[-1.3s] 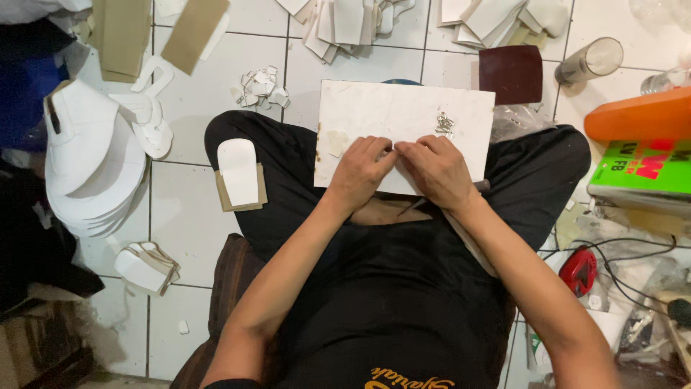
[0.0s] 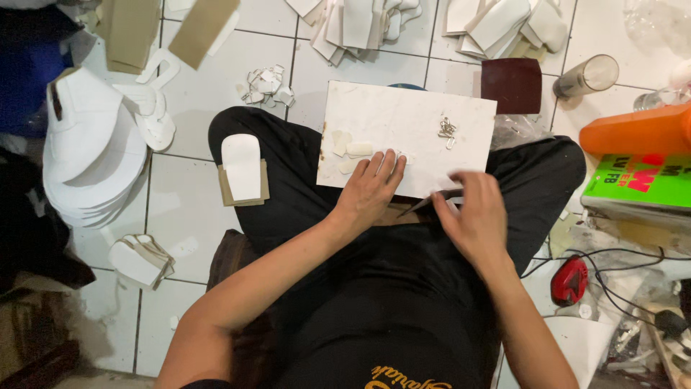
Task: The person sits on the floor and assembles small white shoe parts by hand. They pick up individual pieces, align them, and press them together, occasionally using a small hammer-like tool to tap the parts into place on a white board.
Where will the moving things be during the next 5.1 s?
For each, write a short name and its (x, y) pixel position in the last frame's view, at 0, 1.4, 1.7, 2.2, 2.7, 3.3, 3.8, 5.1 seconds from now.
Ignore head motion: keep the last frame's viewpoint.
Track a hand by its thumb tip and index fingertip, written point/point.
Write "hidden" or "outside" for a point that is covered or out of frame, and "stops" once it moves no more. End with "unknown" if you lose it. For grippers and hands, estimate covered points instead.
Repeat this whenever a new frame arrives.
small hammer with pale handle: (441, 201) (430, 167) (433, 175) (429, 179) (426, 167) (434, 183) (434, 172) (459, 217)
small white shoe tab with metal loop: hidden (412, 169) (414, 172) (410, 174) (408, 171) (413, 175) (413, 172) (417, 248)
left hand: (389, 177)/(403, 158) (384, 180)/(401, 161) (385, 179)/(401, 160) (382, 180)/(399, 159) (386, 179)/(398, 164) (385, 177)/(398, 162) (388, 177)/(398, 162) (402, 247)/(406, 231)
right hand: (436, 195)/(452, 178) (429, 173)/(426, 186) (428, 183)/(427, 194) (423, 189)/(425, 199) (421, 170)/(421, 182) (430, 187)/(428, 205) (429, 181)/(428, 192) (415, 246)/(420, 237)

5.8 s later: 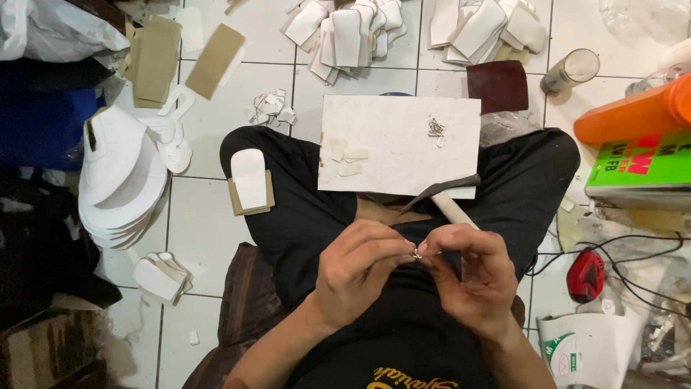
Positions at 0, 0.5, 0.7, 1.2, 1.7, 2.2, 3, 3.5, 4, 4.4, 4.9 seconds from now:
small white shoe tab with metal loop: (417, 254) (426, 254) (420, 250) (417, 234) (400, 235) (396, 230) (388, 230) (399, 230) (404, 229) (396, 226) (396, 215)
left hand: (407, 255)/(411, 250) (404, 250)/(410, 249) (396, 243)/(405, 245) (396, 231)/(405, 230) (394, 234)/(393, 233) (391, 229)/(389, 228) (392, 234)/(388, 237) (401, 235)/(398, 226) (404, 232)/(401, 225) (391, 224)/(391, 227) (387, 216)/(389, 221)
right hand: (426, 258)/(451, 244) (425, 250)/(445, 243) (411, 267)/(467, 214) (418, 244)/(434, 212) (402, 240)/(406, 228) (406, 230)/(409, 230) (399, 228)/(399, 227) (414, 222)/(412, 227) (413, 225)/(426, 208) (404, 230)/(424, 203) (404, 212)/(416, 190)

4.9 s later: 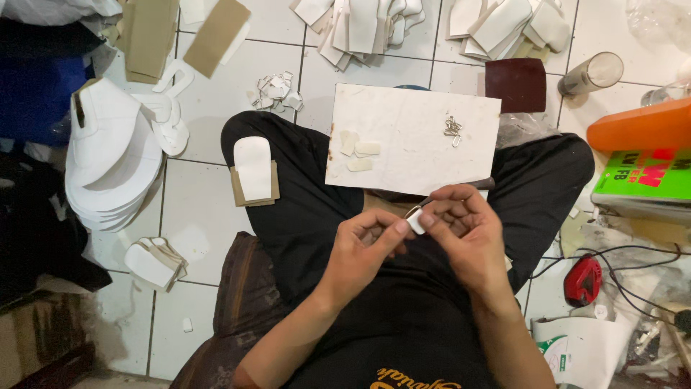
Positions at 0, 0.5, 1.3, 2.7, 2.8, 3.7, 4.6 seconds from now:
small white shoe tab strip: hidden hidden hidden (373, 146) (373, 146) (374, 149) (448, 243)
small metal loop: hidden hidden hidden (458, 142) (458, 142) (449, 170) (455, 235)
left hand: (408, 223)/(409, 228) (402, 222)/(402, 220) (403, 232)/(402, 213) (360, 152)/(365, 139) (366, 155)/(371, 137) (381, 155)/(374, 148) (458, 245)/(456, 235)
right hand: (423, 218)/(437, 195) (410, 223)/(422, 196) (411, 227)/(426, 201) (465, 157)/(472, 148) (461, 150)/(471, 142) (450, 174)/(451, 168) (455, 246)/(467, 231)

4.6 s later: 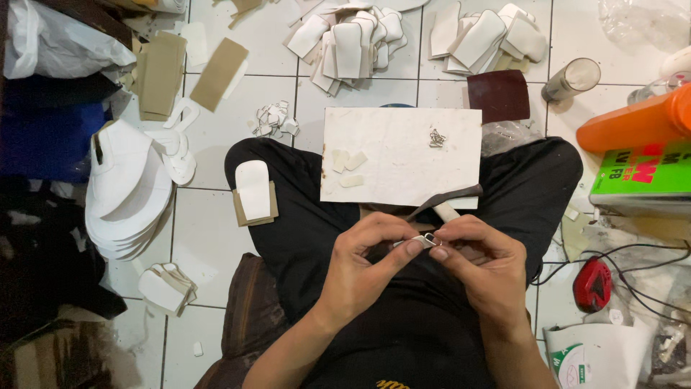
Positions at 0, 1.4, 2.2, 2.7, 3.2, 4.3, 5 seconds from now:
small white shoe tab strip: (417, 242) (417, 251) (415, 249) (410, 247) (415, 237) (419, 249) (420, 257)
small metal loop: (429, 236) (422, 242) (418, 237) (416, 237) (413, 235) hidden hidden
left hand: (424, 242)/(422, 233) (416, 249)/(414, 238) (417, 240)/(414, 231) (412, 238)/(413, 233) (404, 236)/(402, 230) (410, 262)/(415, 262) (411, 264)/(412, 251)
right hand: (431, 247)/(442, 232) (423, 243)/(426, 241) (426, 235)/(427, 241) (420, 234)/(425, 237) (416, 252)/(420, 244) (427, 256)/(428, 243) (430, 263)/(430, 250)

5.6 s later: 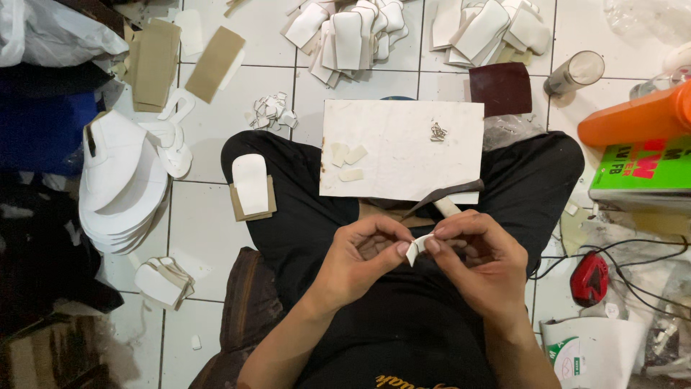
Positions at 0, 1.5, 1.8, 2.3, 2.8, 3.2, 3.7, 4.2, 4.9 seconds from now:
left hand: (409, 248)/(410, 243) (411, 258)/(412, 250) (407, 259)/(409, 252) (407, 256)/(410, 252) (406, 249)/(410, 248) (407, 248)/(409, 245) (410, 253)/(413, 250) (406, 259)/(405, 260) (408, 254)/(400, 250)
right hand: (432, 242)/(442, 236) (420, 260)/(430, 262) (418, 267)/(429, 266) (422, 268)/(431, 266) (426, 256)/(442, 241) (425, 260)/(436, 244) (421, 259)/(423, 248) (427, 260)/(427, 253) (424, 255)/(426, 250)

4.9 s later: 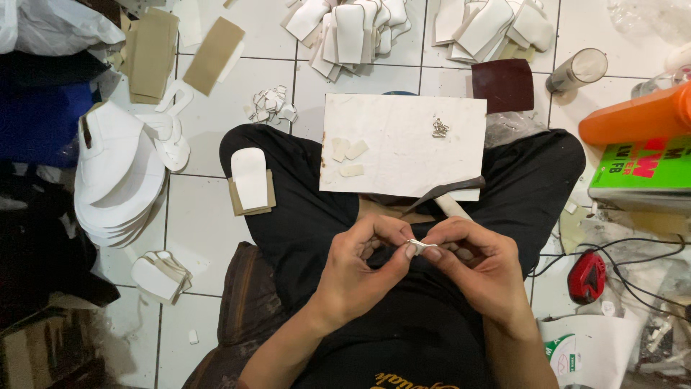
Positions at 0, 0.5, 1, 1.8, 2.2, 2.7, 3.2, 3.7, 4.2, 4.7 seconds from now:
small white shoe tab strip: (420, 246) (420, 247) (421, 241) (418, 240) (412, 239) (407, 226) (416, 234) (406, 225) (404, 227) (419, 232)
left hand: (412, 250)/(403, 246) (410, 249)/(385, 239) (415, 237)/(406, 226) (418, 246)/(415, 232) (409, 243)/(408, 237) (396, 226)/(396, 226) (405, 237)/(400, 235) (399, 227)/(400, 231) (398, 229)/(396, 235) (405, 236)/(405, 232)
right hand: (427, 251)/(429, 246) (421, 251)/(427, 230) (434, 238)/(446, 219) (431, 240)/(454, 225) (425, 240)/(452, 226) (407, 253)/(432, 206) (413, 243)/(437, 210) (408, 237)/(429, 201) (404, 240)/(421, 202) (406, 238)/(409, 224)

